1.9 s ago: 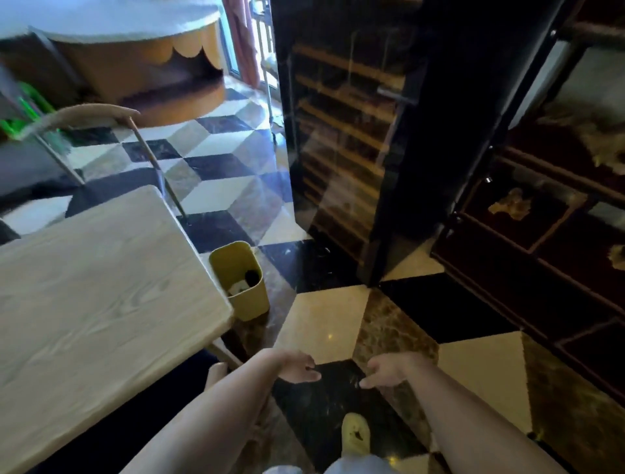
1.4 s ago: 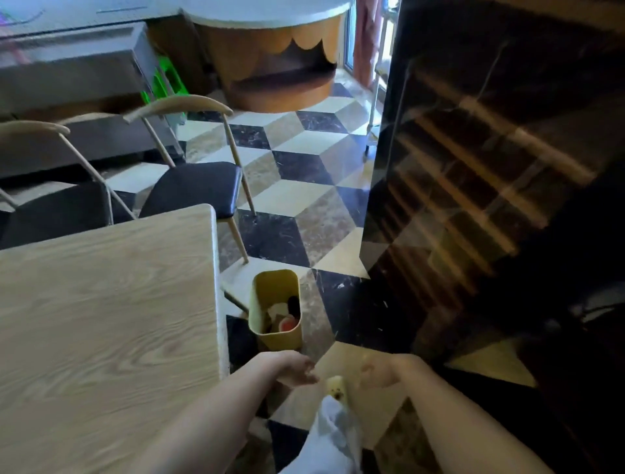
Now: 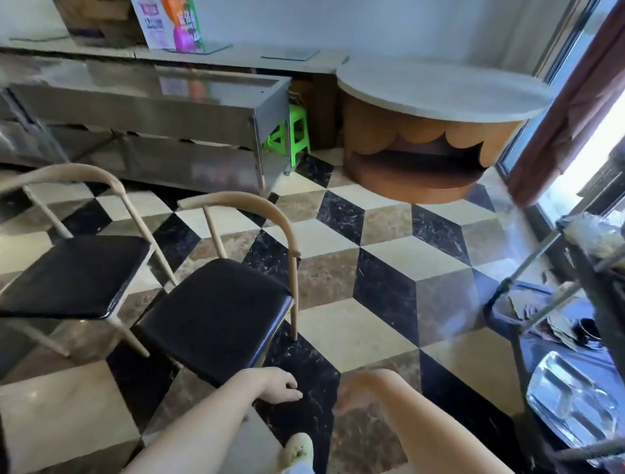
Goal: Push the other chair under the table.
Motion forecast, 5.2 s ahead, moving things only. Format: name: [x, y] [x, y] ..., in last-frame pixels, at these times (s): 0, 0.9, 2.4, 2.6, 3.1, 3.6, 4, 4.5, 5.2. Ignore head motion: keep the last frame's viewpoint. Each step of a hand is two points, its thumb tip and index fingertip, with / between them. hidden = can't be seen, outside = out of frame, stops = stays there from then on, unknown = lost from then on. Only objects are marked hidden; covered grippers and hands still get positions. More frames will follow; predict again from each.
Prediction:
wooden chair with black seat: [223, 305] [223, 305] [232, 269] [228, 264] [205, 277] [154, 329] [98, 380] [61, 434] [53, 461]
left hand: [303, 393]/[295, 385] [309, 236]/[290, 256] [280, 217]/[278, 232] [277, 207]/[280, 221] [250, 212]/[257, 231] [206, 250]/[215, 270] [149, 284]/[160, 314] [120, 324]/[130, 348] [107, 345]/[118, 374]
right hand: [331, 408]/[342, 396] [343, 239]/[341, 242] [261, 198]/[248, 201] [256, 195]/[241, 202] [230, 199]/[214, 209] [181, 237]/[162, 236] [130, 267]/[106, 279] [90, 303]/[64, 320] [75, 326]/[45, 342]

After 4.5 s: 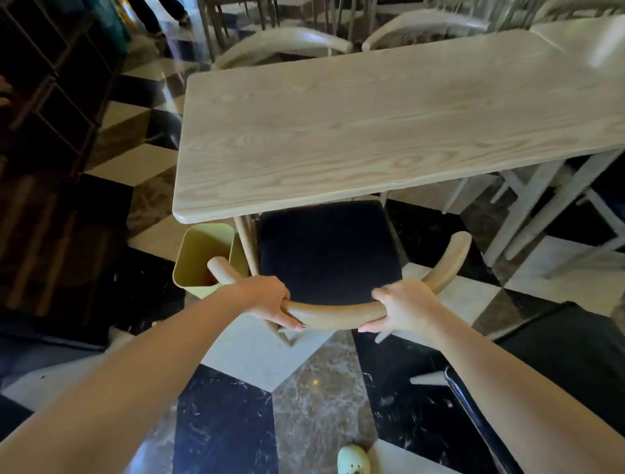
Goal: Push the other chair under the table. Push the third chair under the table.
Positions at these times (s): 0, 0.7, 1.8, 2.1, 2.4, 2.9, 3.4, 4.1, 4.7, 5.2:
wooden chair with black seat: [330, 262] [321, 252] [312, 247] stops
wooden chair with black seat: [566, 371] [566, 371] [566, 371] [566, 371] [566, 371] [566, 371] [530, 392] [526, 407] [521, 366] [477, 300]
left hand: [303, 329]/[276, 316] [288, 300]/[266, 291] [307, 402]/[290, 363] outside outside outside outside outside outside outside
right hand: [360, 328]/[382, 302] [342, 297]/[367, 276] [354, 400]/[376, 351] outside unknown

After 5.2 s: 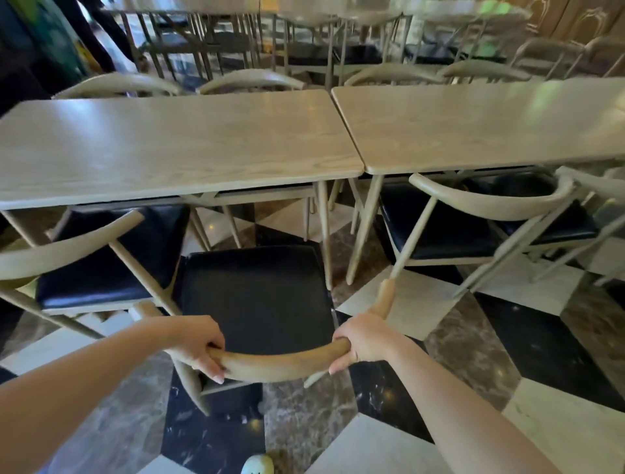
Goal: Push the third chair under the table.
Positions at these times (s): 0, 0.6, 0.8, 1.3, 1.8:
wooden chair with black seat: [259, 313] [263, 260] [261, 254] [263, 250] [268, 248]
left hand: [225, 378]/[216, 365] [213, 265]/[211, 261] [204, 254]/[202, 249] [206, 253]/[206, 249] [214, 241]/[214, 238]
right hand: [324, 367]/[338, 350] [290, 278]/[305, 272] [277, 264]/[295, 259] [274, 247]/[294, 242] [281, 237]/[298, 233]

